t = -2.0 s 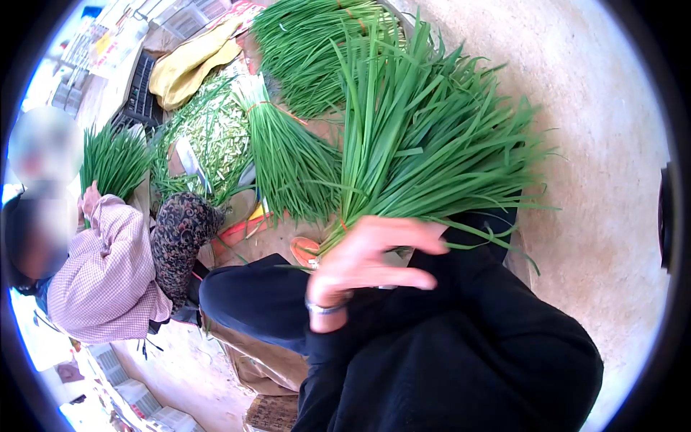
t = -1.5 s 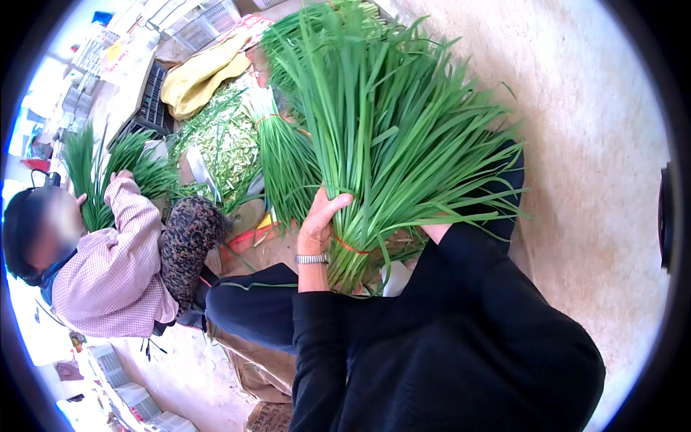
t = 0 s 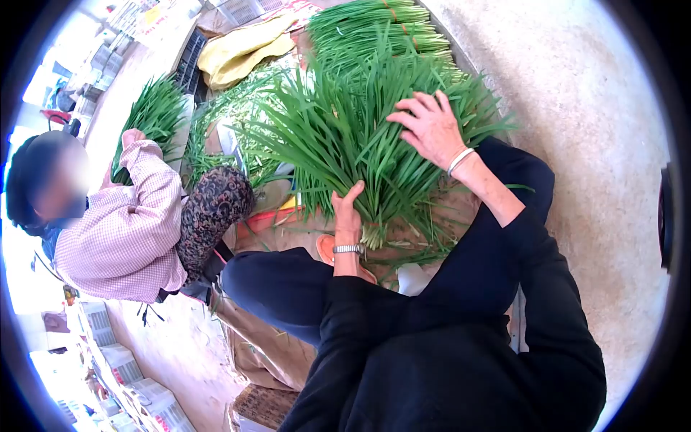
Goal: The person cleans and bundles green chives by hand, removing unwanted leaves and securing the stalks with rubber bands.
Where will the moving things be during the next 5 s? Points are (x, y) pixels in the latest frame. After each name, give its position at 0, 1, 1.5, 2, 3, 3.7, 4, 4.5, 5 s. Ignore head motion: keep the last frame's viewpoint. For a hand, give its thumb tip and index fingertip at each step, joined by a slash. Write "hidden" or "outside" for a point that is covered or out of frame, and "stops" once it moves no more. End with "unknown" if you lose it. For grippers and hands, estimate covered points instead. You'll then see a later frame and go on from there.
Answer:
chive bundle with red tie: (367, 157) (375, 174) (406, 162) (425, 183) (380, 181) (408, 167) (405, 172) (381, 170) (366, 187)
left hand: (361, 185)/(352, 174) (333, 147)/(340, 144) (345, 197)/(336, 176) (336, 233)/(349, 183) (375, 174)/(363, 136) (269, 147)/(257, 142) (353, 126)/(340, 115) (394, 151)/(326, 116) (361, 161)/(328, 126)
right hand: (404, 140)/(393, 123) (400, 171)/(387, 186) (436, 152)/(413, 167) (447, 173)/(423, 192) (402, 209)/(419, 133) (413, 171)/(425, 131) (407, 177)/(423, 136) (372, 193)/(398, 140) (351, 125)/(355, 80)

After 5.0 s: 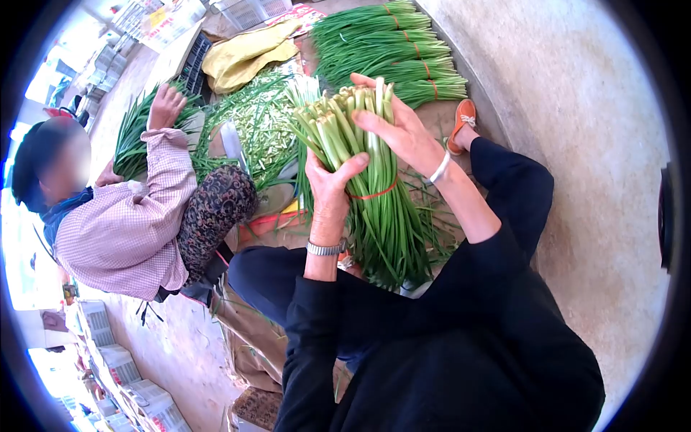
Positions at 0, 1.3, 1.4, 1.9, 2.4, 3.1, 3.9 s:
chive bundle with red tie: (369, 184) (376, 168) (367, 170) (339, 168) (339, 164) (343, 166) (333, 163)
single chive leaf: hidden hidden hidden hidden hidden (429, 186) (429, 220)
left hand: (365, 158)/(333, 124) (365, 170)/(361, 145) (353, 162)/(347, 140) (282, 149)/(292, 130) (291, 141)/(310, 119) (303, 144)/(304, 133) (287, 146)/(296, 123)
right hand: (356, 121)/(359, 80) (345, 69)/(344, 52) (351, 98)/(361, 71) (451, 203)/(444, 185) (380, 138)/(380, 128) (350, 137)/(347, 151) (388, 216)/(390, 209)

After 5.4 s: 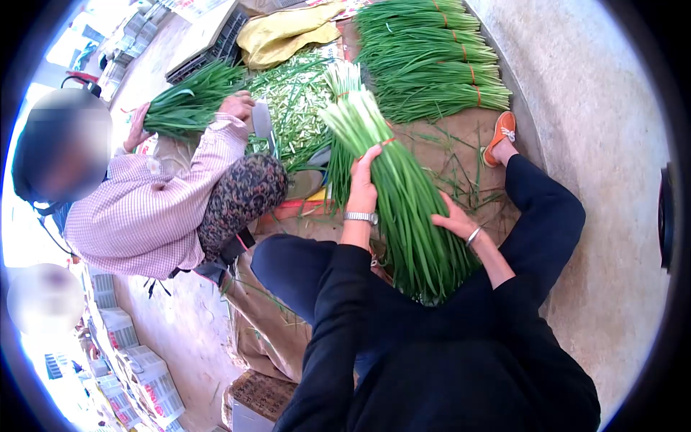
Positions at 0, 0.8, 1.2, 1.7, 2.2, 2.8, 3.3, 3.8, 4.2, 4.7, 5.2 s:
chive bundle with red tie: (397, 194) (359, 139) (350, 141) stops
chive bundle with red tie: (416, 22) (416, 22) (416, 22) (416, 22) (416, 22) (416, 22) (416, 22) (415, 21) (415, 16) (430, 47) (402, 61)
left hand: (377, 146)/(382, 140) (376, 154)/(339, 129) (398, 194)/(369, 169) (587, 285)/(618, 235) unknown
right hand: (430, 219)/(434, 189) (386, 182)/(387, 157) (409, 221)/(407, 212) (422, 228)/(422, 222) (497, 135)/(488, 117) (508, 64)/(507, 54) (462, 27)/(459, 14) (445, 24)/(429, 9) (438, 22)/(426, 6) (454, 57)/(451, 61) (444, 89)/(442, 65)

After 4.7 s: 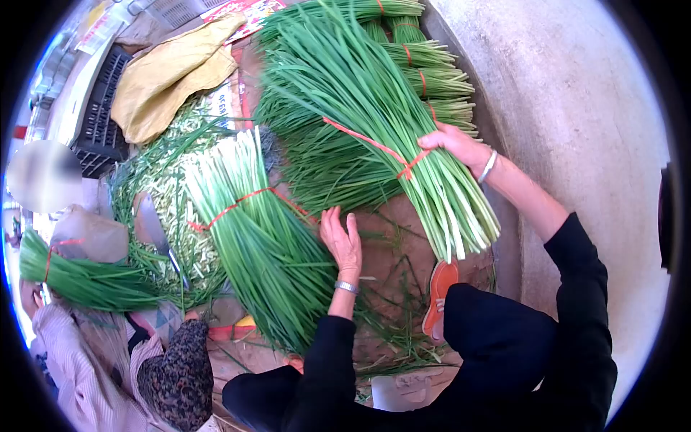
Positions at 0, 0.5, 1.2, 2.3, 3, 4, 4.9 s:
chive bundle with red tie: (373, 119) (296, 290) outside (358, 430) outside (378, 409) (372, 392)
left hand: (351, 217)/(336, 208) (347, 252)/(344, 214) (323, 402)/(324, 372) (335, 400)/(336, 377) (333, 413)/(347, 385) (336, 401)/(342, 376) (331, 393)/(338, 376)
right hand: (419, 142)/(410, 136) (400, 293)/(399, 208) (391, 397)/(390, 372) outside outside outside unknown

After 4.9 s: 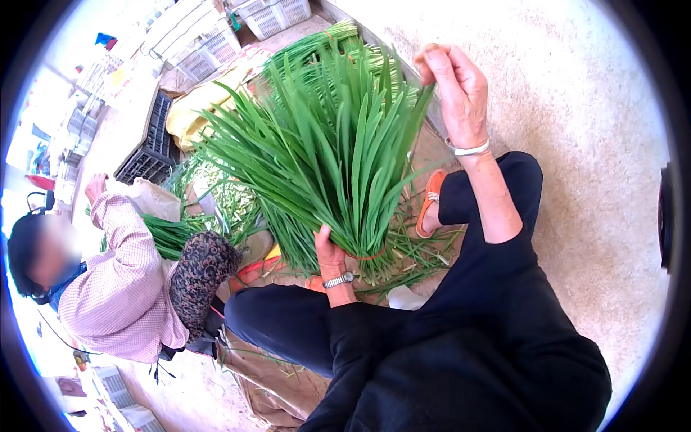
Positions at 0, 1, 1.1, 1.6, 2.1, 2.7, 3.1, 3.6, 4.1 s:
chive bundle with red tie: (335, 173) (292, 214) (292, 217) (293, 218) (314, 212) (329, 192) (343, 177) stops
left hand: (322, 222)/(326, 208) (332, 227)/(344, 217) (332, 227)/(344, 217) (336, 226)/(348, 217) (334, 224)/(346, 215) (331, 218)/(344, 208) (333, 210)/(347, 201) stops
right hand: (422, 54)/(417, 48) (314, 293)/(298, 296) (314, 294)/(299, 296) (318, 296)/(296, 299) (304, 213)/(302, 204) (246, 163)/(243, 160) (275, 171)/(275, 159) (292, 176)/(297, 161) (289, 176)/(296, 166)

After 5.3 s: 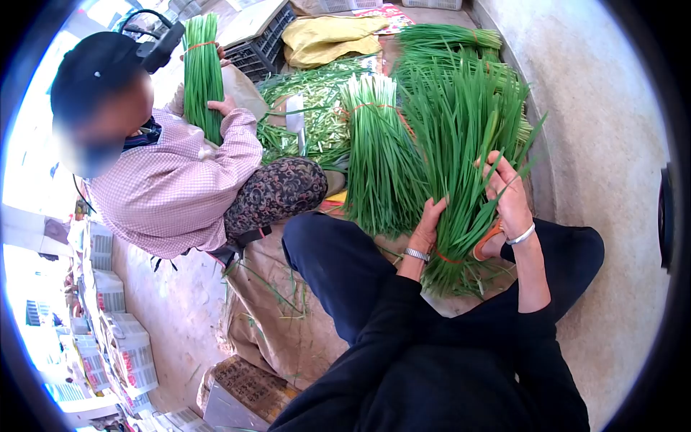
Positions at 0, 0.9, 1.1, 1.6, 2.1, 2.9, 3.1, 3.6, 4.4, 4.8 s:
chive bundle with red tie: (464, 173) (463, 176) (461, 174) (472, 178) (473, 180) (476, 181) (467, 176) (462, 179) (469, 182) (466, 171)
left hand: (450, 195)/(458, 193) (448, 196)/(443, 186) (442, 195)/(438, 186) (454, 201)/(447, 190) (454, 204)/(449, 193) (458, 206)/(452, 194) (456, 205)/(449, 192) (449, 204)/(442, 194) (446, 204)/(438, 198) (444, 202)/(438, 198)
right hand: (485, 163)/(478, 162) (466, 199)/(485, 181) (472, 199)/(487, 180) (484, 156)/(479, 145) (479, 147)/(477, 130) (476, 149)/(479, 149) (471, 148)/(472, 148) (496, 156)/(491, 158) (386, 181)/(406, 120) (353, 164)/(367, 109)

